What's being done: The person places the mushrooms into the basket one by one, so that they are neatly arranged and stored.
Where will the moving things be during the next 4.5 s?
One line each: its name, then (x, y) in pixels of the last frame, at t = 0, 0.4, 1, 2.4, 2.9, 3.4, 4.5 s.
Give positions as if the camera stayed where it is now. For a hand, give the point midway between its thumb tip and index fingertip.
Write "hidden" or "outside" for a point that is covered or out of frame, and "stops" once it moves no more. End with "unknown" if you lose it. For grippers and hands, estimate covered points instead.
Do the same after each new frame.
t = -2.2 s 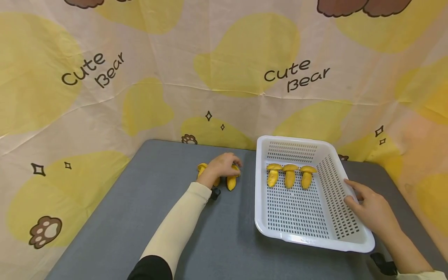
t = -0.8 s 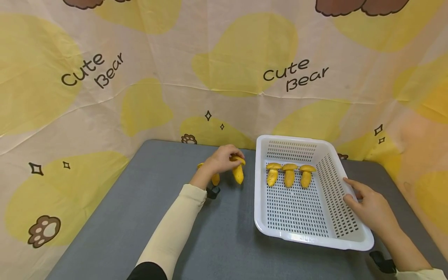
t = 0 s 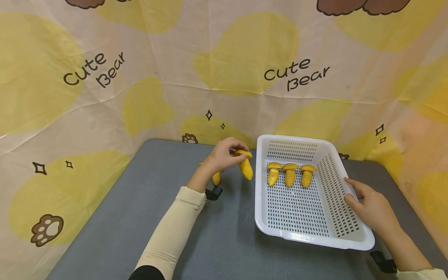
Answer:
yellow mushroom: (245, 165) (259, 171) (275, 184) (277, 201) (274, 203) stops
left hand: (244, 154) (258, 160) (277, 173) (282, 192) (280, 195) stops

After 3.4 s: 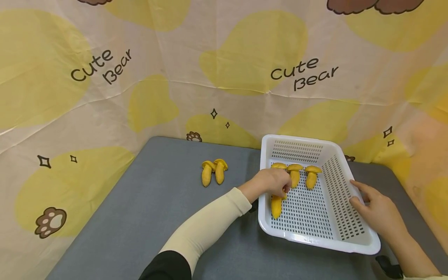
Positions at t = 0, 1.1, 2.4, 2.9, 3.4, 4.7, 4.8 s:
left hand: (283, 196) (284, 197) (277, 168) (258, 169) (241, 170) (223, 163) (223, 163)

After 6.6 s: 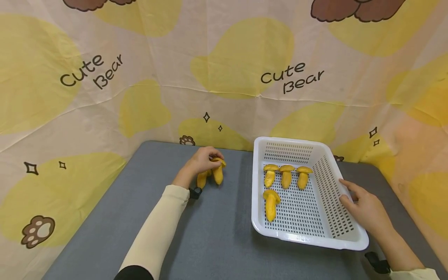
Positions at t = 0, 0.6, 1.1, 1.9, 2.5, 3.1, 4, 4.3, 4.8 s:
yellow mushroom: (218, 171) (227, 168) (241, 167) (265, 167) (291, 166) (302, 182) (298, 199) (293, 203) (291, 205)
left hand: (220, 162) (228, 159) (243, 157) (267, 155) (293, 154) (307, 170) (303, 191) (299, 194) (294, 196)

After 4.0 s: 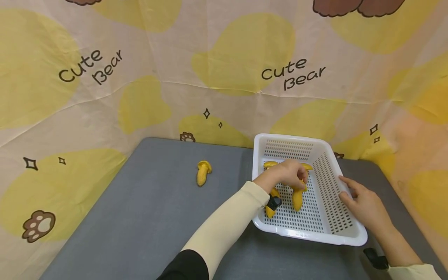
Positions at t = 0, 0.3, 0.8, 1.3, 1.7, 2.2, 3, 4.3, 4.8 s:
yellow mushroom: (298, 196) (293, 200) (291, 203) stops
left hand: (303, 188) (299, 191) (294, 193) (292, 193) (298, 186) (311, 166) (298, 156) (255, 157) (235, 156)

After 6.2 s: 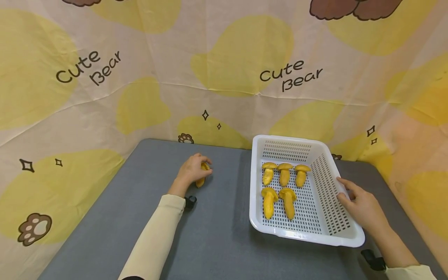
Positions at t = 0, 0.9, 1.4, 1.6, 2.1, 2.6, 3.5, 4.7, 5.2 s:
yellow mushroom: (202, 175) (200, 175) (206, 177) (210, 177) (219, 172) (232, 168) (258, 162) (307, 184) (309, 191)
left hand: (209, 168) (206, 169) (210, 169) (214, 168) (223, 164) (235, 159) (261, 151) (313, 174) (315, 183)

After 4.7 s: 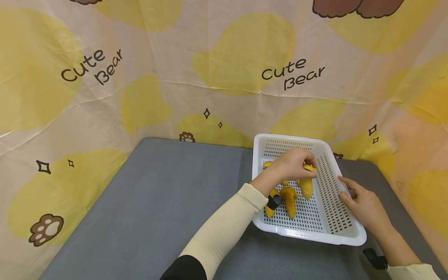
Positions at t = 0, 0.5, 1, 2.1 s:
yellow mushroom: (307, 183) (309, 190) (313, 199) (309, 205)
left hand: (314, 173) (316, 182) (319, 192) (314, 197)

